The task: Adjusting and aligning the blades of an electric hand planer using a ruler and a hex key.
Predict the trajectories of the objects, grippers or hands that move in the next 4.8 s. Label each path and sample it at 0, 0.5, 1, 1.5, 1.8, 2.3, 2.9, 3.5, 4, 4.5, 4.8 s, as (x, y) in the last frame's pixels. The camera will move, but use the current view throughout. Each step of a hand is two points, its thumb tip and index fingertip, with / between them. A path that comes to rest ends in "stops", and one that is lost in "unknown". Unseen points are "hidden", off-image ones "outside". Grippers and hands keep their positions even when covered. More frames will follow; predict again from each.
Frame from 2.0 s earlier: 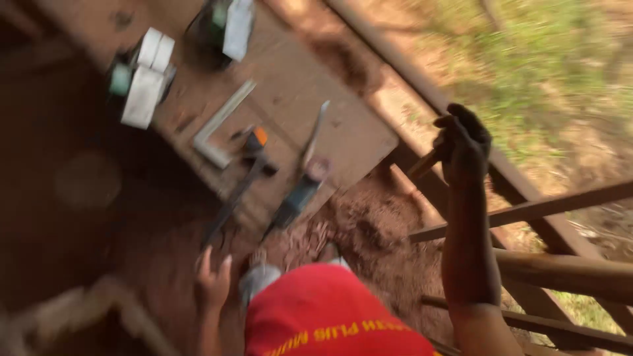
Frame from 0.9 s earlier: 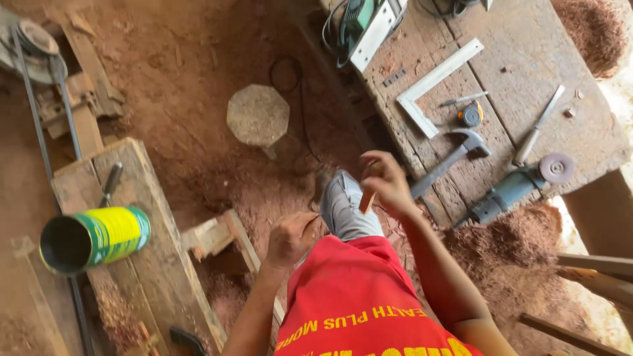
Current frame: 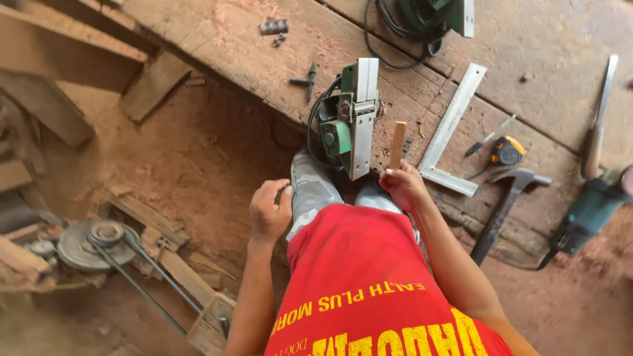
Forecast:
green electric hand planer: (354, 121) (334, 130) (328, 125) (325, 154) (310, 182) (302, 188) stops
small wooden stick: (398, 148) (376, 177) (369, 173) (360, 196) (350, 224) (322, 236) (365, 173) (360, 168) (361, 171) (322, 204) (296, 229)
left hand: (286, 188)/(284, 182) (265, 104)/(273, 98) (304, 93)/(305, 79) (322, 124)/(329, 107) (306, 140)/(317, 140) (304, 151)/(315, 154) (286, 150)/(291, 145) (293, 167)/(291, 161) (296, 179)/(300, 176) stops
right hand: (388, 169)/(391, 162) (358, 176)/(363, 175) (351, 178)/(356, 166) (337, 204)/(343, 185) (324, 228)/(332, 206) (300, 251)/(312, 225) (347, 181)/(351, 180) (350, 176)/(352, 175) (352, 179)/(352, 177) (328, 206)/(331, 194) (319, 217)/(308, 214)

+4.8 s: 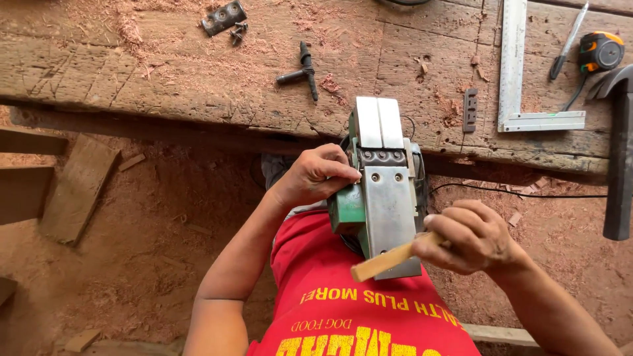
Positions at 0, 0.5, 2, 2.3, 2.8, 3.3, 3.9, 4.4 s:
green electric hand planer: (381, 188) (379, 190) (382, 202) (380, 198) (390, 190) stops
small wooden stick: (394, 258) (393, 212) (448, 151) (444, 153) (471, 181) (445, 213) (444, 194) (450, 193)
left hand: (351, 184)/(357, 178) (350, 182)/(355, 178) (389, 203)/(403, 199) (390, 199)/(402, 192) (385, 193)/(394, 185) stops
right hand: (416, 224)/(404, 228) (416, 204)/(408, 197) (394, 168)/(396, 154) (389, 168)/(393, 157) (409, 207)/(423, 184) (405, 220)/(415, 207) (402, 221)/(413, 206) (409, 220)/(416, 206)

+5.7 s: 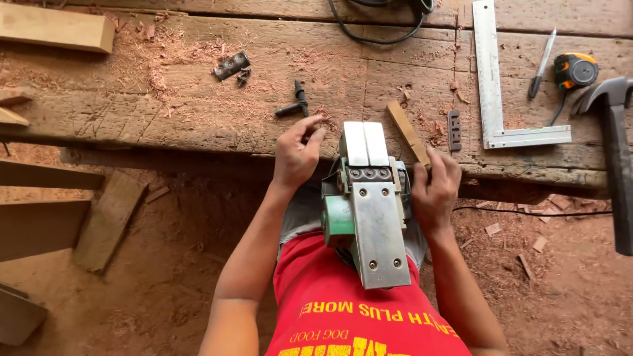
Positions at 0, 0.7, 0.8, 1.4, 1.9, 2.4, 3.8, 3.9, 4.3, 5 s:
small wooden stick: (408, 133) (419, 120) stops
black T-handle wrench: (298, 104) (298, 104) (298, 104) (298, 104) (309, 99) (335, 94) (339, 168) (337, 167) (344, 163) (367, 167)
left hand: (321, 129)/(320, 115) (344, 79)/(350, 79) (337, 79)/(344, 75) (349, 79)/(354, 79) (304, 101)/(300, 90) (328, 108)/(326, 103) (359, 179)/(354, 157) stops
right hand: (419, 167)/(426, 151) (427, 195)/(426, 179) (429, 195)/(429, 178) (447, 186)/(444, 174) (519, 139)/(523, 130) (494, 149)/(496, 136) (378, 164)/(356, 144) (374, 163)/(357, 146) (388, 158)/(368, 150) (417, 163)/(386, 159)

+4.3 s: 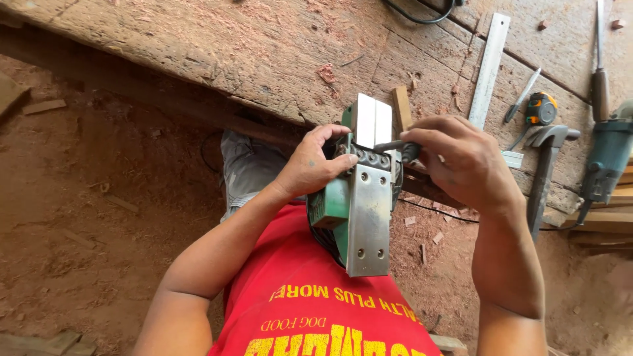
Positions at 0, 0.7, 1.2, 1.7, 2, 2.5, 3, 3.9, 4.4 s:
green electric hand planer: (362, 187) (363, 188) (363, 188) (361, 189) (361, 188) (361, 187) (359, 188) (360, 184) (335, 76)
black T-handle wrench: (404, 149) (409, 159) (407, 158) (405, 151) (407, 149) (406, 147) (449, 75) (466, 77) (466, 77)
left hand: (354, 160)/(349, 134) (353, 161)/(348, 134) (353, 162)/(348, 135) (352, 162)/(347, 135) (351, 161)/(347, 134) (350, 161)/(346, 134) (350, 154)/(338, 130) (349, 151)/(339, 103) (342, 48)/outside
right hand: (418, 153)/(405, 138) (428, 164)/(406, 151) (425, 162)/(403, 148) (403, 161)/(409, 131) (404, 157)/(410, 130) (402, 155)/(410, 131) (446, 85)/(457, 71) (383, 238)/(398, 179) (366, 128)/(372, 101)

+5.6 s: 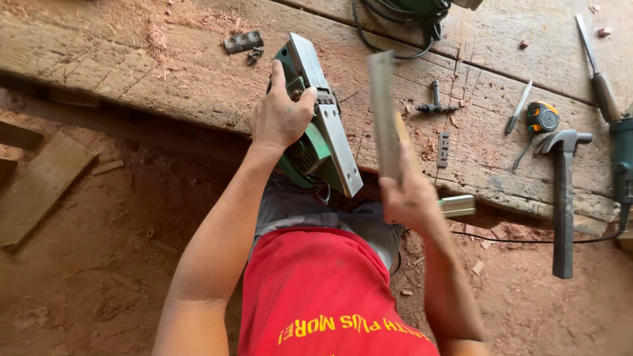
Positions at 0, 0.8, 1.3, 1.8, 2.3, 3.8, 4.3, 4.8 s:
small wooden stick: (403, 131) (403, 131) (403, 131) (403, 131) (403, 131) (409, 121) (369, 59) (378, 53)
metal L-shaped square ruler: (387, 133) (350, 133) (349, 135) (344, 134) (334, 132) (496, 131) stops
right hand: (389, 176)/(411, 137) (360, 182)/(369, 140) (359, 182)/(368, 139) (356, 188)/(368, 145) (352, 191)/(361, 146) (403, 133)/(408, 124) (370, 62)/(368, 64) (367, 63)/(364, 67)

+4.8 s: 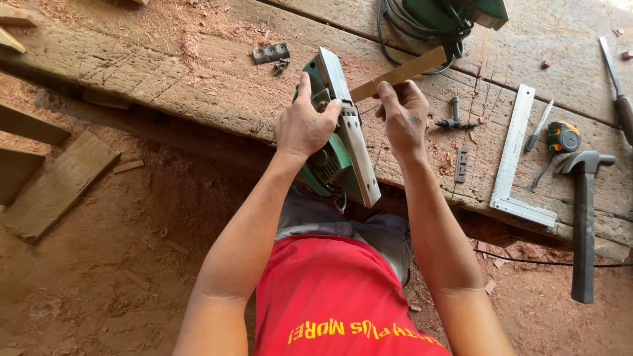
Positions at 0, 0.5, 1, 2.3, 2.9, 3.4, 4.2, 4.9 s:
small wooden stick: (398, 75) (389, 77) (392, 78) (408, 148) stops
metal L-shaped square ruler: (511, 152) (511, 152) (511, 152) (500, 127) (375, 146) (376, 145) (374, 153) (366, 153)
right hand: (387, 83)/(384, 87) (374, 93)/(369, 94) (374, 94)/(370, 98) (476, 168)/(508, 137) (391, 190)/(400, 154) (390, 190)/(400, 155) (388, 198)/(399, 164) (382, 205)/(393, 169)

